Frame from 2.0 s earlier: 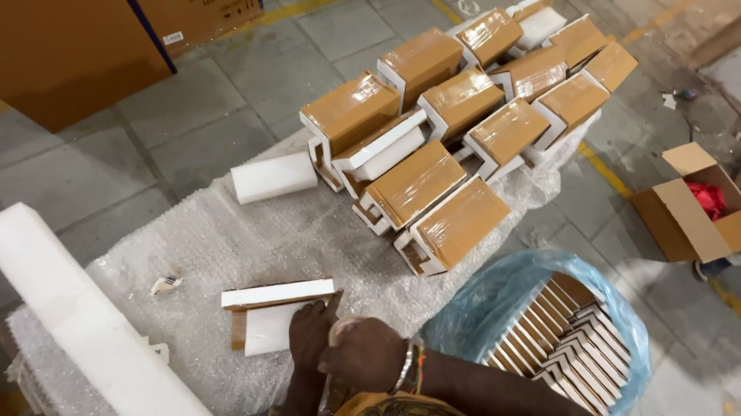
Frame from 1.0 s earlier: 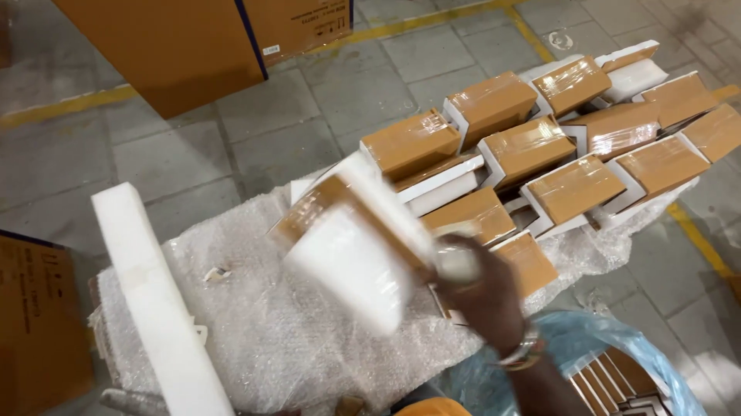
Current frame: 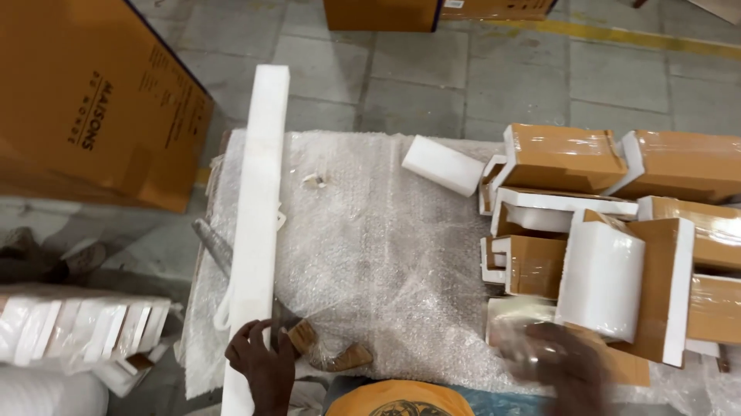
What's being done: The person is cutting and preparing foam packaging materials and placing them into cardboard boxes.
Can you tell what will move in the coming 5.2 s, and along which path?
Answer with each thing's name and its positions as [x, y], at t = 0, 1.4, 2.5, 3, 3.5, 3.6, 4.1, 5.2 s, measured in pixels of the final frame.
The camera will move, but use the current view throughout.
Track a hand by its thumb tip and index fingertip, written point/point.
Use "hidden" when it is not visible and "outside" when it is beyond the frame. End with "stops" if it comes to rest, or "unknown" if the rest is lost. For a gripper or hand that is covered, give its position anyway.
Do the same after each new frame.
roll of clear tape: [519, 344] [445, 314] stops
long white foam strip: [255, 248] [235, 315] hidden hidden [277, 305] [261, 295] [129, 298] [108, 304]
small white foam block: [442, 165] [442, 165] [442, 165] [431, 159] [412, 159] [364, 188] [298, 275] [298, 273]
right hand: [513, 352]/[498, 326] [280, 302]/[306, 293] [296, 266]/[313, 237] [427, 186]/[454, 151] [420, 195]/[438, 147] [386, 215]/[386, 162] [327, 287]/[307, 243] [341, 286]/[339, 243]

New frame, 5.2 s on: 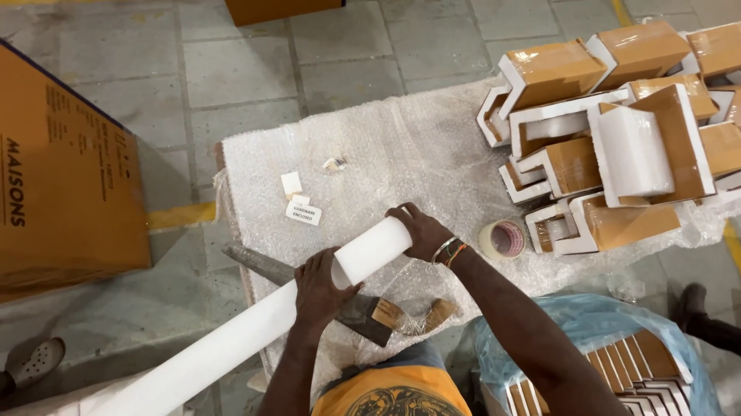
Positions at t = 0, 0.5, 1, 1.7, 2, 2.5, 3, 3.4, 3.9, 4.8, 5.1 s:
long white foam strip: [220, 343] [199, 358] [230, 352] [226, 321] [204, 335] [188, 345] [182, 347] [179, 346] [186, 348] [200, 337] [204, 328]
hand saw with wooden handle: [353, 309] [355, 308] [400, 322] [443, 208] [360, 223] [358, 212] [358, 215] [360, 219] [345, 235] [345, 241] [353, 246]
small white foam block: [373, 248] [380, 245] [359, 216] [388, 222] [381, 235] [377, 239] [376, 242] [400, 216] stops
left hand: [360, 285]/[337, 247] [357, 285]/[336, 245] [347, 264]/[314, 227] [365, 257]/[343, 223] [365, 264]/[349, 229] [371, 267]/[348, 230] [356, 257]/[340, 234] [355, 255]/[336, 235] [352, 255]/[334, 236] [360, 267]/[333, 231] [357, 270]/[332, 231]
right hand: [401, 251]/[388, 211] [389, 327]/[396, 288] [466, 352]/[460, 320] [452, 264]/[466, 239] [422, 228]/[420, 203] [422, 228]/[416, 204] [427, 228]/[418, 204] [428, 238]/[425, 211] [380, 301]/[394, 286] [381, 305]/[393, 285] [389, 318]/[400, 301]

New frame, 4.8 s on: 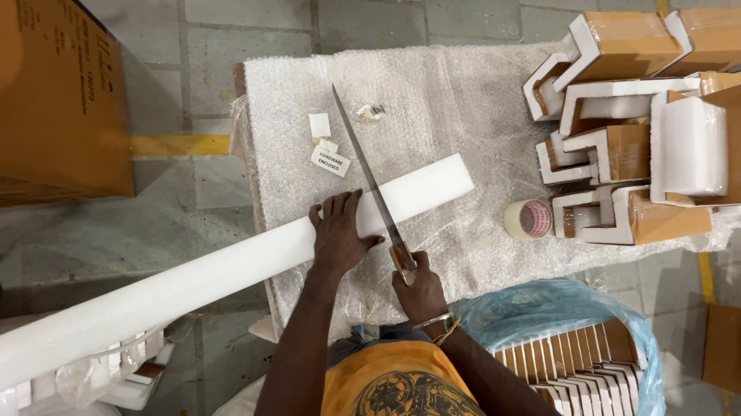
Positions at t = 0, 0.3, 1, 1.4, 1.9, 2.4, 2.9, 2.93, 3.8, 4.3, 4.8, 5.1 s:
long white foam strip: [203, 281] [207, 271] [223, 265] [232, 265] [234, 256] [234, 243] [239, 271] [235, 272] [290, 314] [352, 298] [351, 286] [344, 297]
hand saw with wooden handle: [380, 202] [384, 211] [383, 216] [394, 240] [388, 238] [395, 240] [416, 273] [415, 272] [449, 230] [512, 189] [497, 169] [489, 156]
left hand: [380, 232]/[357, 189] [374, 234]/[355, 189] [374, 233]/[358, 191] [375, 230]/[358, 190] [373, 229]/[359, 189] [374, 234]/[366, 195] [365, 239]/[345, 179] [357, 245]/[336, 184] [379, 339]/[366, 265] [465, 281]/[433, 227] [460, 252]/[430, 206] [461, 245]/[430, 207]
right hand: [395, 273]/[410, 255] [402, 288]/[414, 272] [405, 292]/[417, 278] [415, 322]/[415, 296] [415, 316]/[420, 296] [425, 325]/[429, 307] [450, 355]/[456, 335] [449, 354]/[455, 334] [452, 344]/[471, 326] [501, 285]/[510, 274] [513, 257]/[518, 240] [503, 238]/[508, 222]

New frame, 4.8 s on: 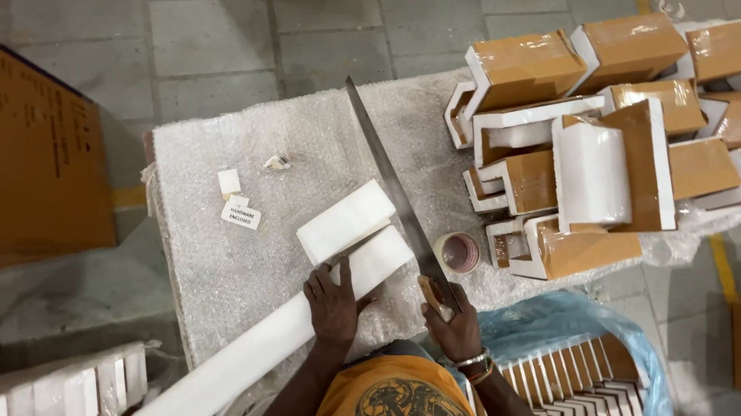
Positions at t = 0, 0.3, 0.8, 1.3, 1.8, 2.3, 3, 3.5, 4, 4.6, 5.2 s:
long white foam strip: [255, 350] [246, 362] [226, 368] [201, 344] [201, 343] [196, 347] [205, 338] [208, 333] [210, 336] [206, 336] [167, 362]
hand saw with wooden handle: [405, 214] [393, 202] [391, 215] [395, 222] [370, 243] [300, 274] [303, 274] [305, 261] [333, 308] [341, 328] [366, 359]
left hand: [378, 300]/[340, 258] [378, 293]/[339, 260] [336, 318]/[299, 282] [310, 313]/[280, 277] [308, 310]/[282, 274] [307, 311]/[278, 272] [308, 310]/[280, 269] [304, 312]/[284, 268] [301, 310]/[287, 268] [303, 305]/[286, 267] [288, 299]/[254, 253]
right hand: [423, 305]/[434, 284] [411, 287]/[421, 267] [400, 296]/[414, 280] [395, 302]/[411, 289] [380, 337]/[399, 318] [329, 358]/[344, 326] [323, 352]/[335, 323] [325, 335]/[341, 310] [352, 393]/[359, 370] [362, 412]/[371, 389] outside

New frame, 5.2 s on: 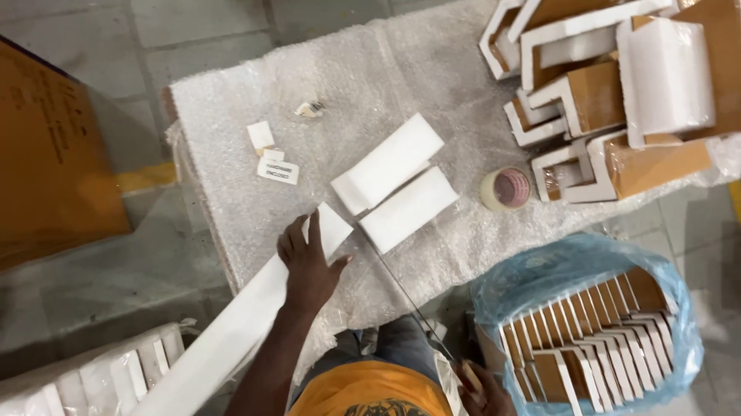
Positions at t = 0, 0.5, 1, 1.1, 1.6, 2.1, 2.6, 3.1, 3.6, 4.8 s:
long white foam strip: [237, 326] [256, 321] [342, 326] [356, 310] [333, 279] [317, 264] [312, 262] [313, 254] stops
hand saw with wooden handle: [415, 310] [467, 341] [486, 219] [488, 215] [470, 210] [454, 209] [426, 220] [412, 228] [359, 226] [351, 211]
small white foam block: [409, 210] [409, 210] [409, 210] [409, 210] [391, 181] [379, 168] stops
left hand: [345, 253]/[306, 208] [301, 326]/[268, 270] [397, 334]/[383, 267] [408, 318]/[390, 260] [393, 267]/[365, 220] [379, 263]/[338, 220] [359, 260]/[332, 216] [360, 256]/[335, 210] stops
right hand: [464, 384]/[473, 361] [460, 354]/[471, 328] [478, 319]/[491, 301] [476, 317]/[490, 300] [468, 307]/[481, 290] [462, 306]/[475, 288] [448, 312]/[460, 290] [441, 318]/[454, 293] [395, 301]/[405, 275] [382, 283]/[395, 260]

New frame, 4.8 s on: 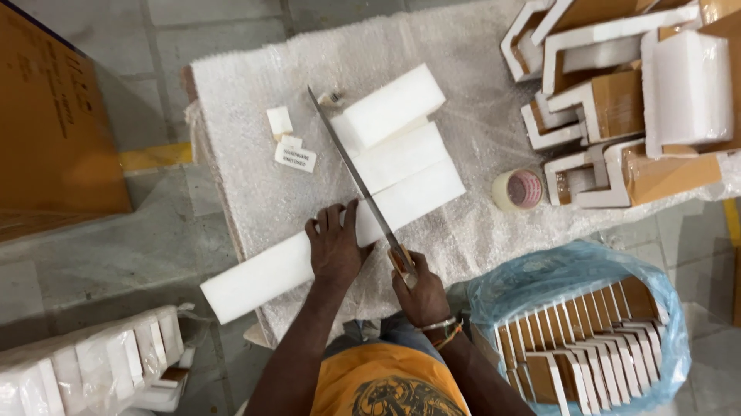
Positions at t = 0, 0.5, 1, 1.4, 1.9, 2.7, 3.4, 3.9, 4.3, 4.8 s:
long white foam strip: [332, 242] [334, 242] [295, 259] [290, 259] [279, 277] [354, 298] [319, 306] [384, 264] [402, 220] [394, 211]
hand saw with wooden handle: [369, 200] [385, 238] [402, 271] [398, 262] [459, 325] [472, 125] [479, 107] [486, 142] [510, 103] [471, 104]
small white foam block: hidden hidden [419, 193] [419, 193] [419, 193] [421, 197] [410, 147] stops
left hand: [373, 242]/[355, 199] [369, 242]/[354, 201] [372, 241]/[355, 200] [370, 241]/[357, 198] [351, 237]/[313, 196] [428, 266]/[386, 217] [415, 259]/[371, 209] [465, 250]/[454, 202] [381, 265]/[357, 215] [370, 253]/[347, 212]
right hand: [397, 272]/[410, 251] [416, 317]/[422, 294] [431, 347]/[438, 328] [425, 321]/[432, 299] [452, 333]/[460, 305] [460, 203]/[475, 191] [463, 204]/[469, 186] [466, 231]/[484, 215] [482, 186]/[497, 179] [458, 184]/[480, 174]

